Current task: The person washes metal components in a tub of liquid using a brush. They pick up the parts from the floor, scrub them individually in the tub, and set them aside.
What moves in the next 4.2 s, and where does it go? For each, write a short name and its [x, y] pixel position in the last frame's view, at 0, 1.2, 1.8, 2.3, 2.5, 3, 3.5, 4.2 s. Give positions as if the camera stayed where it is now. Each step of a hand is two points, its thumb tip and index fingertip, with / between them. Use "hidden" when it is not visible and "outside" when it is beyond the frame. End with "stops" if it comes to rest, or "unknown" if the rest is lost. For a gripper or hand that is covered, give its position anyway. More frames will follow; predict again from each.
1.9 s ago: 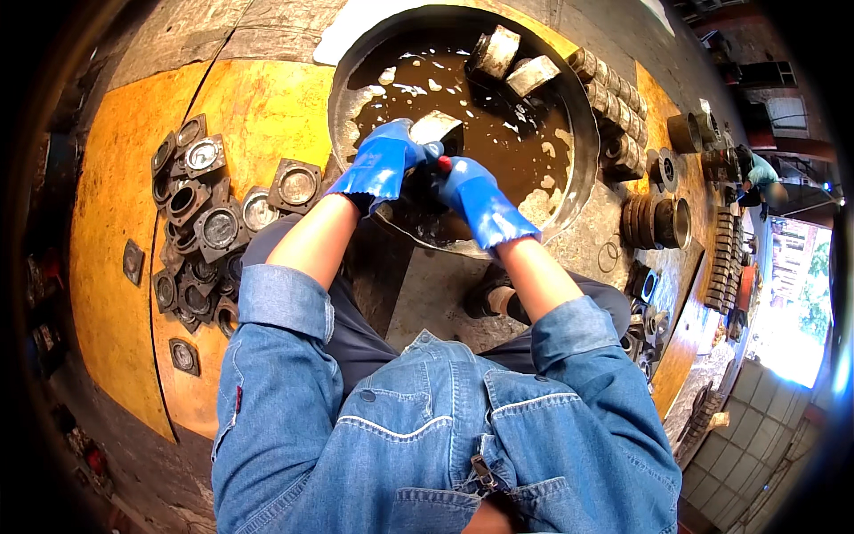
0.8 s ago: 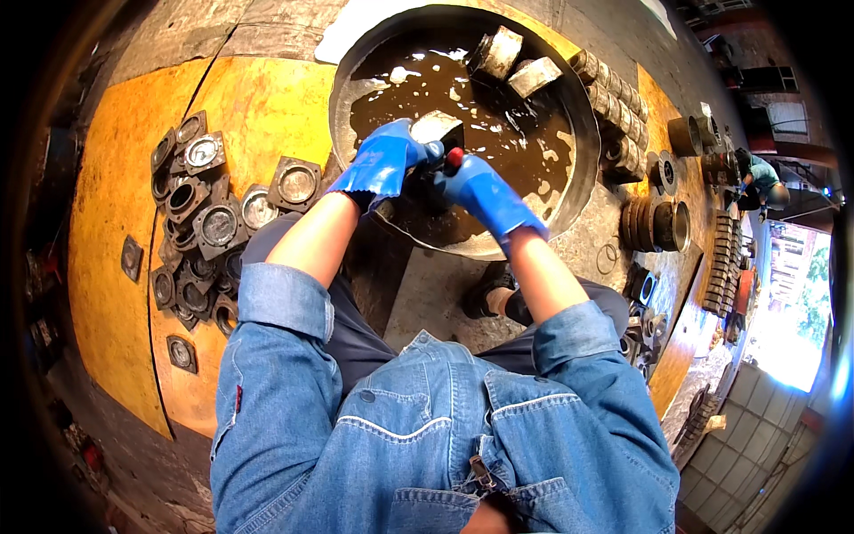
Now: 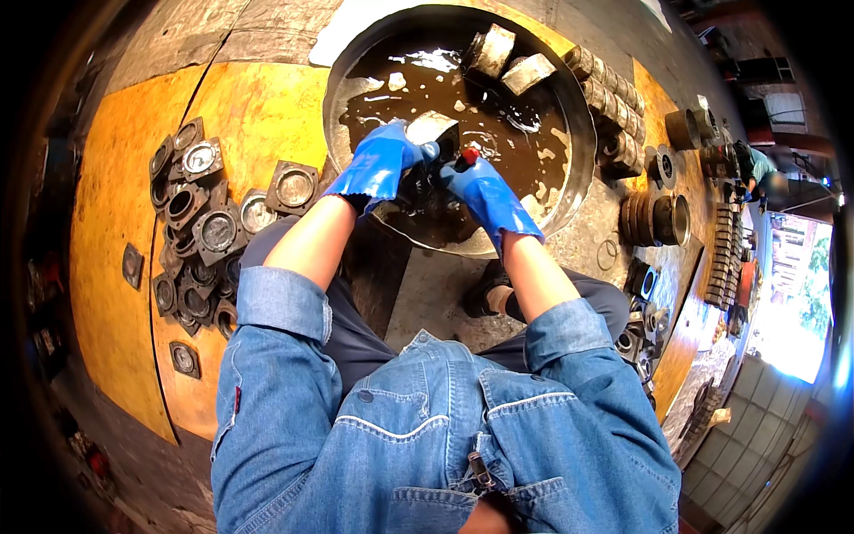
metal bearing housing block: [430, 144] [444, 151] [456, 170] [442, 171] [440, 169] [442, 173] [447, 167] [436, 166]
red-tipped cleaning brush: [463, 162] [519, 166] [505, 177] [511, 164] [519, 159] [496, 169] [498, 122] [506, 123]
left hand: [434, 152]/[407, 131] [427, 169]/[414, 135] [440, 187]/[440, 146] [440, 122]/[434, 117] [421, 102]/[425, 109] [404, 84]/[422, 98] [426, 77]/[434, 92] [469, 158]/[476, 181]
right hand: [443, 169]/[449, 171] [526, 155]/[514, 156] [500, 169]/[490, 169] [509, 153]/[497, 155] [521, 148]/[511, 148] [485, 168]/[491, 182] [502, 116]/[493, 119] [507, 116]/[497, 122]

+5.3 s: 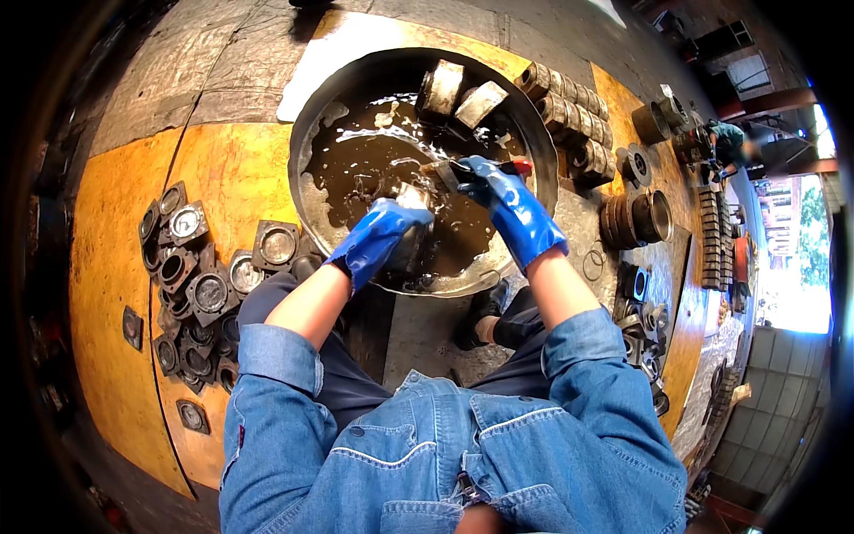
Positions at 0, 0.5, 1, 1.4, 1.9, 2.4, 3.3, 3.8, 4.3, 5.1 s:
metal bearing housing block: [411, 224] [414, 223] [406, 219] [400, 220] [407, 222] [397, 205] [384, 209] [385, 204] stops
red-tipped cleaning brush: [478, 171] [454, 186] [450, 175] [447, 175] [434, 187] [479, 178] [434, 177] [445, 165] [445, 210] [398, 254]
left hand: [417, 216]/[425, 224] [422, 233]/[415, 238] [416, 237]/[399, 239] [414, 241]/[401, 232] [416, 242]/[406, 231] [387, 199]/[397, 203] [374, 193]/[379, 191] [364, 191]/[369, 182] [355, 196]/[367, 179] [355, 176]/[363, 191]
right hand: [472, 164]/[457, 166] [446, 187]/[435, 194] [440, 178]/[430, 186] [434, 173]/[427, 186] [425, 194]/[428, 196] [480, 179]/[469, 178] [447, 188]/[435, 181] [440, 163]/[428, 163] [431, 207]/[436, 213] [382, 244]/[380, 241]

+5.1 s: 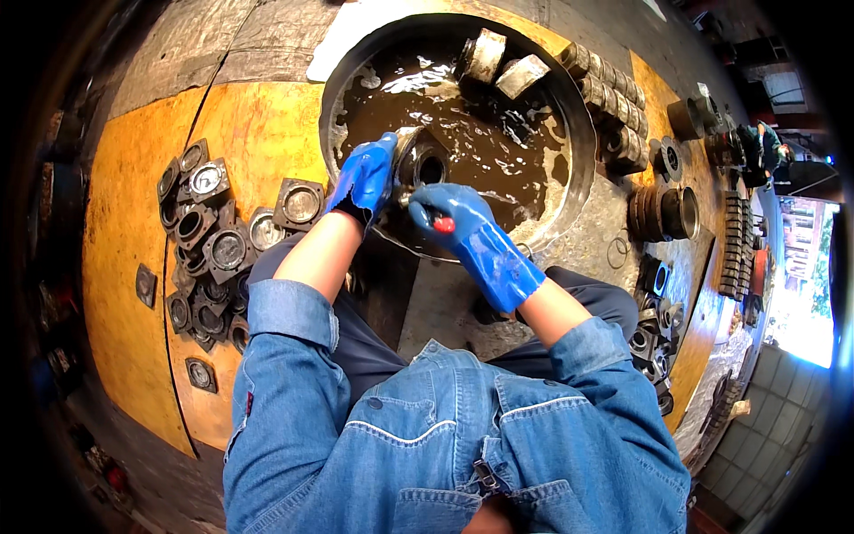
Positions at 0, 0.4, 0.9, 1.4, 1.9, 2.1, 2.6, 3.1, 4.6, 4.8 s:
red-tipped cleaning brush: [432, 218] [461, 209] [463, 173] [463, 168] [493, 180] [484, 198] [458, 179] [461, 122] [483, 201] [494, 169]
left hand: [394, 135]/[400, 152] [406, 138]/[417, 153] [411, 133]/[421, 157] [407, 142]/[412, 156] [414, 138]/[414, 155] [414, 147]/[412, 152] [406, 137]/[415, 158] [403, 138]/[410, 159] [405, 147]/[404, 147] [409, 138]/[413, 154]
right hand: [417, 206]/[415, 203] [459, 204]/[449, 198] [451, 174]/[451, 180] [462, 153]/[455, 165] [482, 178]/[483, 175] [476, 194]/[474, 187] [448, 173]/[440, 162] [469, 121]/[457, 118] [468, 198]/[461, 199] [484, 168]/[480, 168]

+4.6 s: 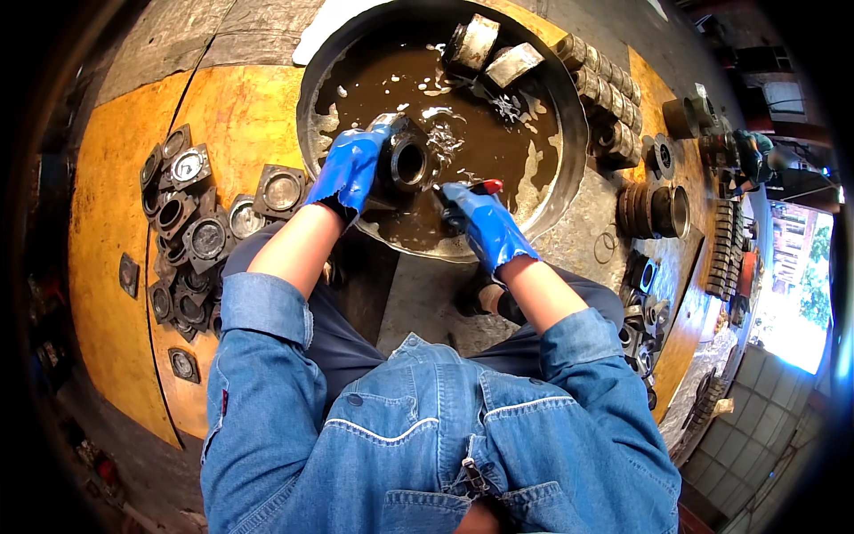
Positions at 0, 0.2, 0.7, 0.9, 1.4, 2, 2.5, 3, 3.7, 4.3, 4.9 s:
metal bearing housing block: [399, 159] [405, 158] [400, 147] [408, 157] [414, 168] [447, 170] [453, 162] [394, 175] [438, 189] [453, 187] [410, 164]
red-tipped cleaning brush: [467, 192] [480, 160] [407, 200] [424, 227] [491, 172] [475, 175] [521, 169] [470, 170] [469, 174] [497, 164] [496, 163]
left hand: [388, 134]/[387, 134] [391, 126]/[396, 142] [383, 124]/[387, 146] [397, 119]/[403, 139] [426, 133]/[405, 127] [475, 174]/[444, 136] [438, 194]/[428, 136] [366, 216]/[371, 160] [424, 197]/[415, 163] [442, 203]/[432, 157] [396, 203]/[374, 163]
right hand: [452, 189]/[444, 189] [469, 158]/[466, 158] [401, 190]/[387, 175] [418, 227]/[402, 206] [483, 166]/[475, 165] [468, 161]/[465, 164] [502, 159]/[491, 155] [461, 163]/[456, 161] [454, 181]/[441, 167] [479, 152]/[471, 148] [477, 168]/[475, 167]

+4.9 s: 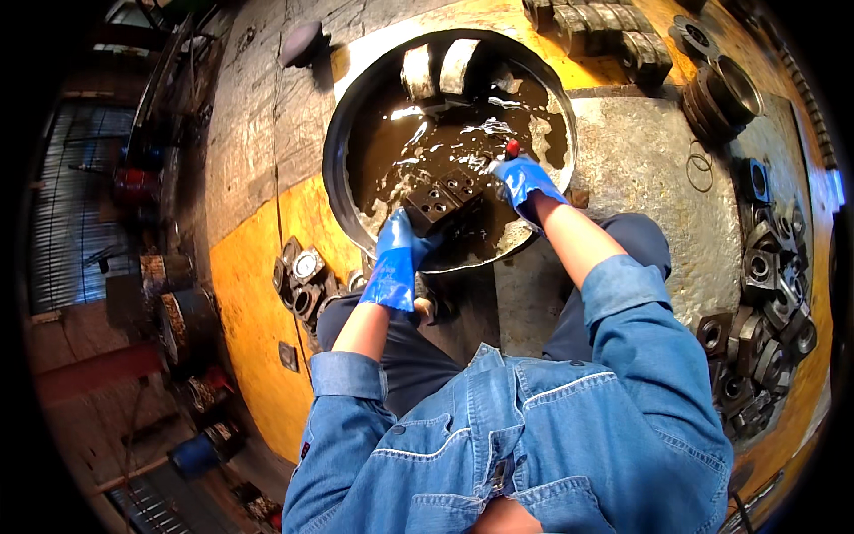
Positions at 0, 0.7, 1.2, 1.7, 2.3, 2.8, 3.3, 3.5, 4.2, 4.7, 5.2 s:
metal bearing housing block: [442, 199] [432, 213] [449, 195] [438, 208] [442, 203] [436, 210] [427, 218] [439, 207] [444, 202] [434, 212] [432, 202]
red-tipped cleaning brush: [506, 158] [471, 172] [494, 154] [469, 171] [488, 169] [458, 167] [443, 186] [456, 165] [488, 161] [452, 177] [449, 150]
left hand: [444, 236]/[416, 213] [441, 239]/[413, 231] [444, 234]/[416, 218] stops
right hand: [489, 173]/[493, 171] [467, 177]/[473, 179] [468, 164]/[472, 167] [463, 178]/[469, 178] [489, 177]/[499, 175] [450, 178]/[457, 183] [442, 183]/[452, 185] [442, 178]/[453, 177] [486, 176]/[493, 170] [442, 179]/[443, 184] [439, 163]/[441, 167]

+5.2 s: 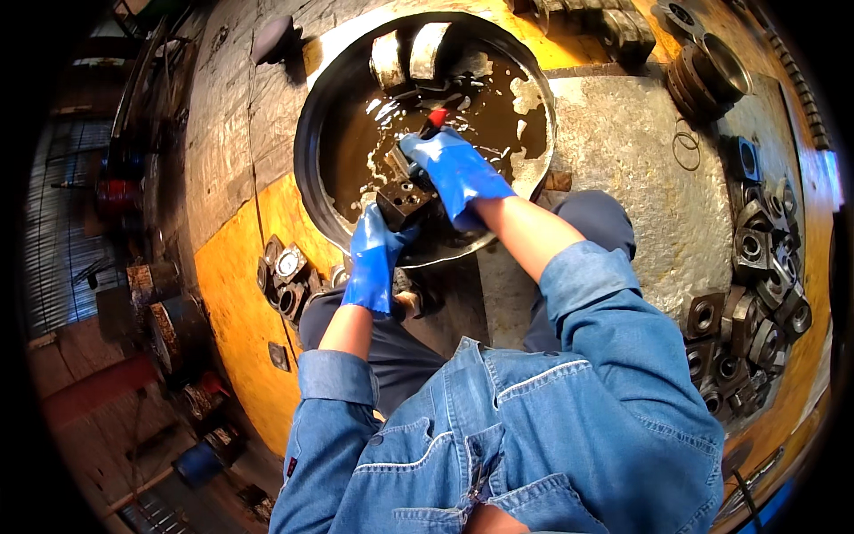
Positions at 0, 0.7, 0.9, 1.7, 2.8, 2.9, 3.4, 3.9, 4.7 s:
red-tipped cleaning brush: [416, 142] [430, 171] [445, 153] [426, 159] [470, 143] [443, 156] [471, 141] [434, 156] [452, 147]
right hand: [406, 156]/[409, 159] [423, 185]/[441, 188] [443, 164]/[456, 166] [414, 170]/[429, 173] [449, 151]/[455, 161] [440, 158]/[448, 161] [455, 156]/[465, 153] [419, 170]/[430, 179] [451, 154]/[462, 159]

